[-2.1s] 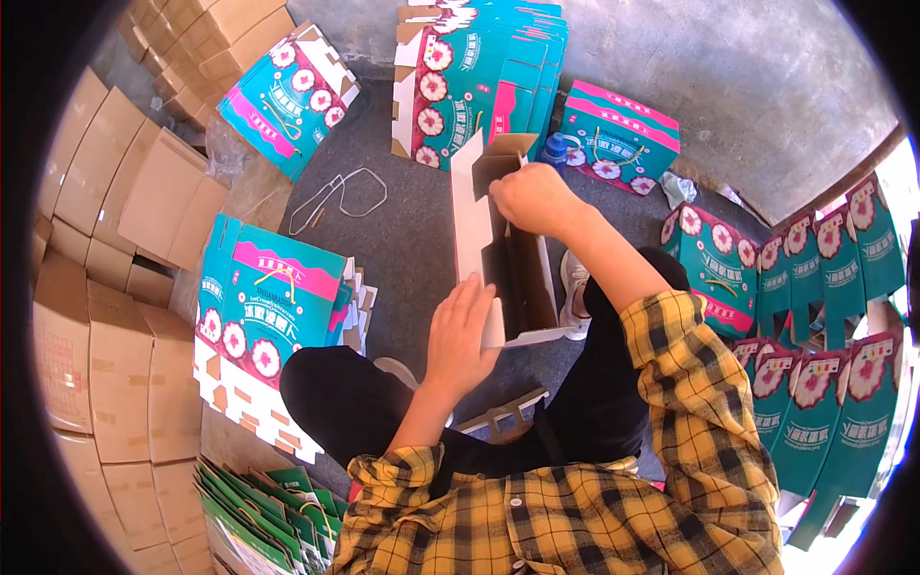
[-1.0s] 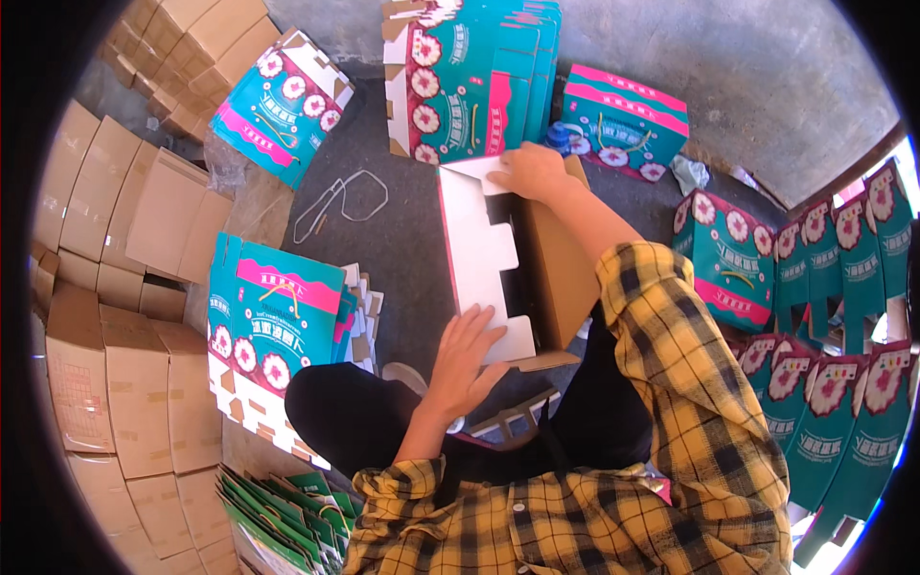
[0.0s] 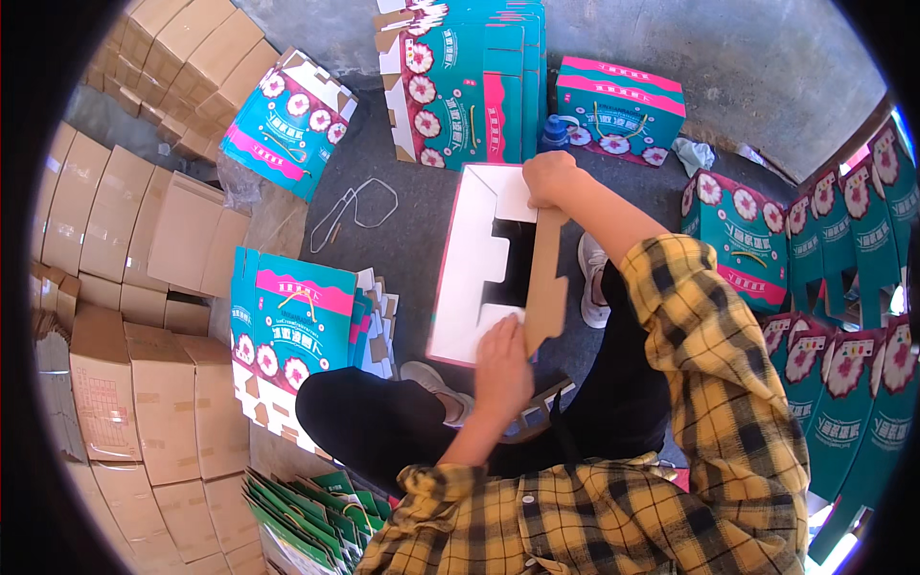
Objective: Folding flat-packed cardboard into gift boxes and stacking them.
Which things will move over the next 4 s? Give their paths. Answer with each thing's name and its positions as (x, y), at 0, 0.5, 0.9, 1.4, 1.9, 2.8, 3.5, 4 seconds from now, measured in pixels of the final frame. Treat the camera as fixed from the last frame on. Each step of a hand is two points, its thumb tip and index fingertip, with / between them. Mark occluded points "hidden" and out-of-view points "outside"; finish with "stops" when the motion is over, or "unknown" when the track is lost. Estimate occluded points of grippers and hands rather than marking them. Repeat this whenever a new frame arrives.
teal and pink cardboard gift box: (499, 264) (468, 267) (467, 259) (486, 242) (485, 258) (529, 298) (512, 259) (505, 250)
left hand: (520, 351)/(516, 321) (448, 343)/(446, 343) (457, 321)/(420, 294) (487, 317)/(466, 284) (487, 331)/(471, 302) (418, 298)/(443, 304) (402, 293)/(418, 292) (292, 278)/(233, 222)
right hand: (532, 209)/(547, 185) (530, 186)/(550, 184) (535, 239)/(501, 183) (546, 239)/(519, 214) (548, 266)/(525, 240) (591, 172)/(600, 218) (599, 200)/(578, 213) (789, 198)/(798, 106)

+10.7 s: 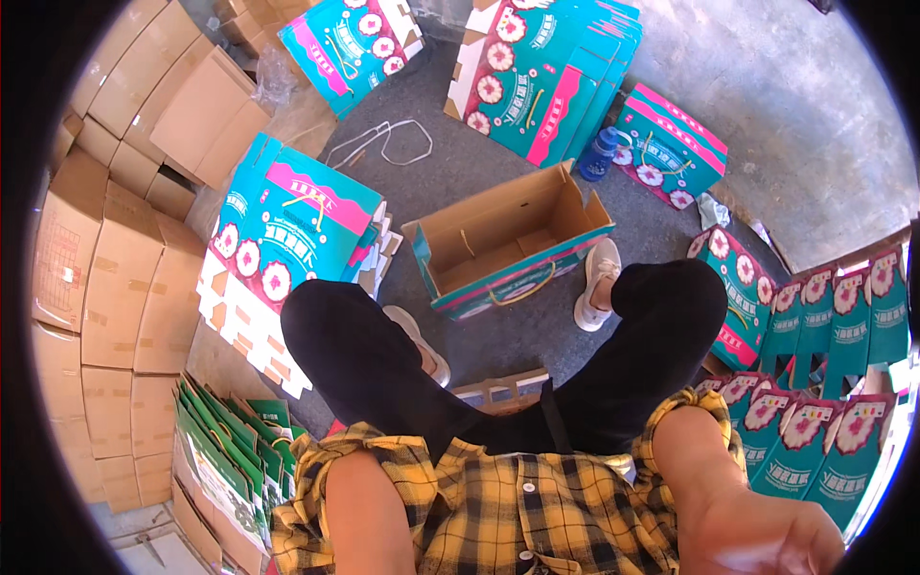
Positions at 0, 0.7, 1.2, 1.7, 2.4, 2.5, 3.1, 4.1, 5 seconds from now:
teal and pink cardboard gift box: (507, 241) (507, 241) (501, 240) (505, 244) (505, 249) (507, 251) (504, 258) (504, 252) (711, 184)

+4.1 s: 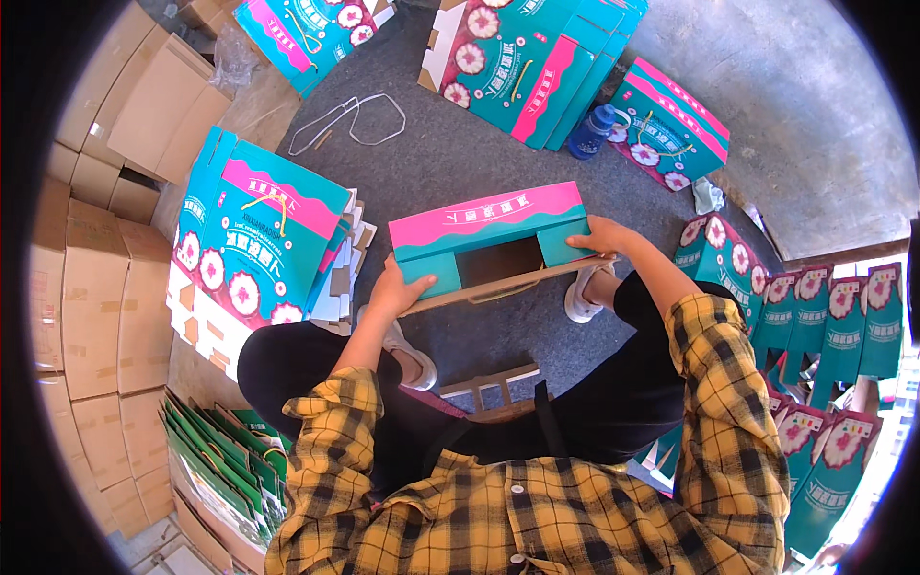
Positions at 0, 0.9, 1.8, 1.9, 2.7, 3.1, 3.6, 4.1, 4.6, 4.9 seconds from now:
teal and pink cardboard gift box: (493, 247) (725, 193) (733, 264) (740, 267) (750, 274) (747, 268) (755, 266) stops
left hand: (432, 275)/(396, 245) (654, 170)/(640, 115) (693, 270)/(679, 250) (693, 274)/(685, 258) (489, 272)/(491, 235) (449, 297)/(448, 268) (454, 300)/(453, 272) (460, 299)/(460, 272) (459, 308)/(460, 278) (461, 310)/(464, 281)
right hand: (563, 240)/(580, 227) (800, 231)/(801, 213) (732, 321)/(750, 320) (699, 285)/(732, 274) (702, 257)/(732, 245) (688, 250)/(709, 226) (715, 243)/(732, 220) (725, 247)/(744, 231) (684, 276)/(692, 263) (677, 324)/(670, 328)

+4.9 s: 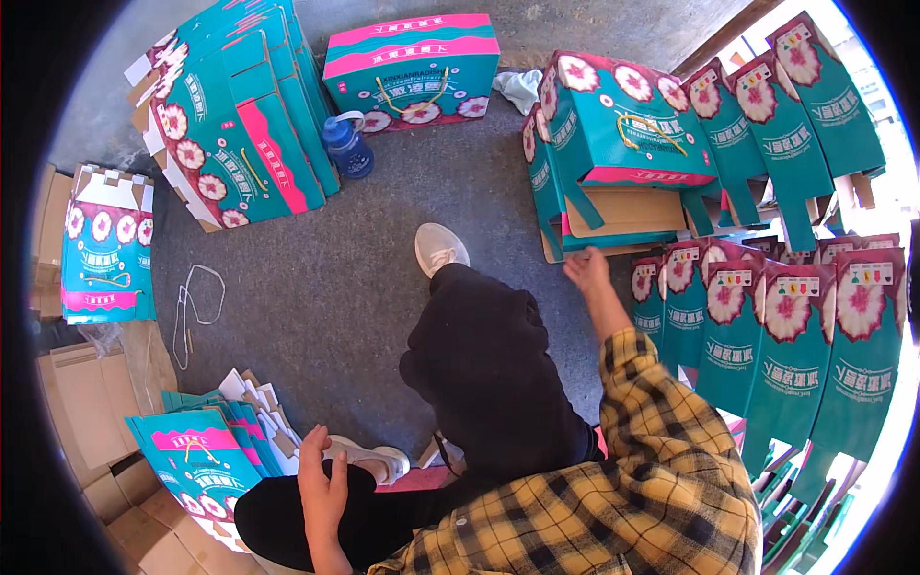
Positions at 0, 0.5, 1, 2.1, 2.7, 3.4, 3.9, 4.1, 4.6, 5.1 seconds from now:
teal and pink cardboard gift box: (197, 471) (197, 471) (197, 471) (197, 471) (197, 471) (228, 471) (198, 494) (177, 504) (293, 343) (374, 352)
left hand: (339, 453)/(323, 428) (339, 453)/(322, 429) (336, 459)/(320, 435) (336, 476)/(316, 454) (294, 544)/(255, 541) (301, 504)/(305, 496) (238, 545)/(232, 531) (223, 552)/(215, 550) (379, 473)/(338, 457) (468, 461)/(410, 432)
right hand: (584, 240)/(582, 244) (587, 221)/(580, 225) (588, 242)/(583, 246) (630, 338)/(635, 326) (554, 243)/(530, 237) (408, 287)/(394, 255) (400, 280)/(388, 249) (405, 293)/(393, 264) (238, 300)/(265, 294) (359, 300)/(359, 297)

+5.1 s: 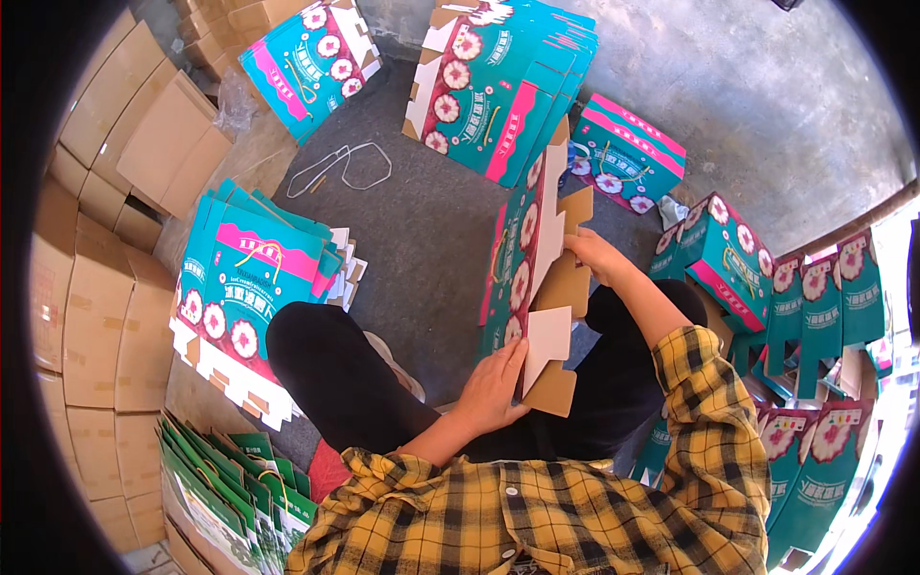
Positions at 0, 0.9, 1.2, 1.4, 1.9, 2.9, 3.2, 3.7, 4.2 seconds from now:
teal and pink cardboard gift box: (539, 273) (453, 167) (518, 254) (511, 282) (497, 283) (521, 249) (517, 249) (514, 250) (519, 261)
left hand: (530, 398)/(522, 338) (298, 300)/(244, 259) (388, 304)/(368, 246) (469, 318)/(449, 267) (456, 300)/(453, 270) (469, 327)/(475, 290) (481, 329)/(477, 295) (488, 338)/(481, 296) (487, 350)/(473, 290)
right hand: (557, 238)/(550, 240) (541, 158)/(540, 150) (521, 196)/(518, 200) (489, 252)/(492, 253) (536, 247)/(556, 209) (551, 179)/(549, 166) (535, 171)/(541, 152) (512, 237)/(520, 233) (534, 369)/(514, 349)

